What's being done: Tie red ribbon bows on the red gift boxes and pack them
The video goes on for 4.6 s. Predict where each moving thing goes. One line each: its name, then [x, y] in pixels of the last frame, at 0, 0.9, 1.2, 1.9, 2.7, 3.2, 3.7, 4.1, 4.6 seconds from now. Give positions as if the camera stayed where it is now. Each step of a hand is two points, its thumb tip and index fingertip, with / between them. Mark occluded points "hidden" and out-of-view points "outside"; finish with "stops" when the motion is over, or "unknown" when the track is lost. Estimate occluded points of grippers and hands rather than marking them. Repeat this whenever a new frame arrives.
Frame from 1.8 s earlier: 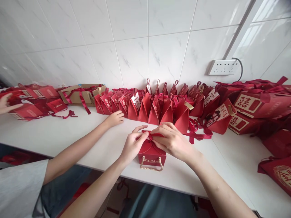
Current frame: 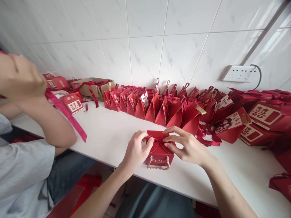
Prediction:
red gift box with ribbon bow and gold rope handle: [159, 150] [159, 155] [159, 156] [160, 158] [162, 157] [162, 156] [162, 157] [161, 156] [153, 155]
left hand: [150, 138]/[147, 144] [151, 146]/[151, 148] [152, 147]/[149, 150] [155, 150]/[150, 154] [155, 150]/[155, 156] [155, 144]/[153, 150] [153, 143]/[149, 151] [154, 145]/[151, 146] [123, 129]/[116, 122]
right hand: [168, 141]/[164, 144] [169, 148]/[174, 158] [172, 138]/[177, 142] [171, 134]/[173, 133] [167, 148]/[175, 159] [171, 149]/[178, 159] [175, 150]/[182, 161] [181, 148]/[183, 159] [198, 148]/[186, 155]

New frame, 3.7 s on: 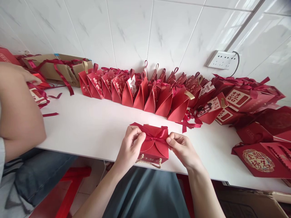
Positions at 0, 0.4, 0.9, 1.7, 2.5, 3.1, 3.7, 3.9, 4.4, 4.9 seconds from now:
red gift box with ribbon bow and gold rope handle: [153, 145] [152, 144] [143, 144] [147, 147] [147, 150] [147, 150] [147, 150] [147, 150] [147, 150] [146, 145]
left hand: [143, 132]/[140, 141] [145, 134]/[141, 135] [107, 120]/[97, 111] [135, 147]/[130, 151] [122, 135]/[122, 141] [153, 137]/[147, 139] [154, 139]/[146, 140] [153, 139]/[147, 140] [153, 139]/[147, 139] [137, 117]/[135, 122]
right hand: [166, 137]/[172, 146] [172, 134]/[172, 144] [188, 133]/[176, 140] [153, 169]/[166, 132] [175, 144]/[168, 134] [160, 156]/[166, 174] [156, 178]/[159, 198] [154, 179]/[155, 196] [152, 172]/[156, 189] [169, 158]/[173, 168]

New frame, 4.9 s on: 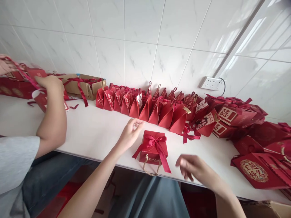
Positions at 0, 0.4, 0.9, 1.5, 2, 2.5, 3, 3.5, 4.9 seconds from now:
red gift box with ribbon bow and gold rope handle: [153, 148] [153, 147] [153, 148] [156, 148] [166, 148] [173, 155] [169, 153] [167, 151] [174, 151]
left hand: [146, 124]/[144, 129] [149, 133]/[141, 141] [146, 133]/[140, 142] [149, 135]/[147, 138] [171, 162]/[174, 165] [180, 179]/[192, 188] [175, 175]/[185, 184] [172, 177]/[185, 182] [175, 174]/[177, 180]
right hand: [173, 159]/[176, 171] [160, 132]/[167, 144] [164, 134]/[167, 145] [162, 163]/[165, 132] [164, 168]/[185, 134] [172, 172]/[202, 138] [168, 171]/[196, 137] [166, 170]/[196, 136] [171, 172]/[203, 137]

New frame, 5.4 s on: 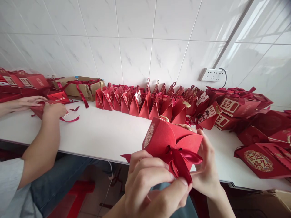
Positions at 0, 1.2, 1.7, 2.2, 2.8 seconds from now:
red gift box with ribbon bow and gold rope handle: [172, 147] [195, 136] [183, 139] [189, 146] [227, 169]
left hand: [173, 173]/[184, 181] [157, 134]/[157, 136] [140, 121]/[148, 121] [181, 134]/[177, 137] [213, 178]/[231, 189]
right hand: [171, 166]/[203, 131] [211, 148]/[207, 126] [186, 156]/[209, 126] [197, 163]/[212, 131] [225, 193]/[277, 156]

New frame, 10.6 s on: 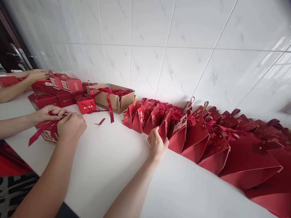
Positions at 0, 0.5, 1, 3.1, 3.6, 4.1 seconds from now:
red triangular gift box with gold floral print: [165, 127] [164, 127] [164, 128] [161, 129] [156, 145] [165, 157]
left hand: [162, 138]/[160, 129] [101, 126]/[92, 117] [98, 142]/[100, 142] [162, 141]/[157, 131] [155, 161]/[145, 151] [158, 173]/[151, 154]

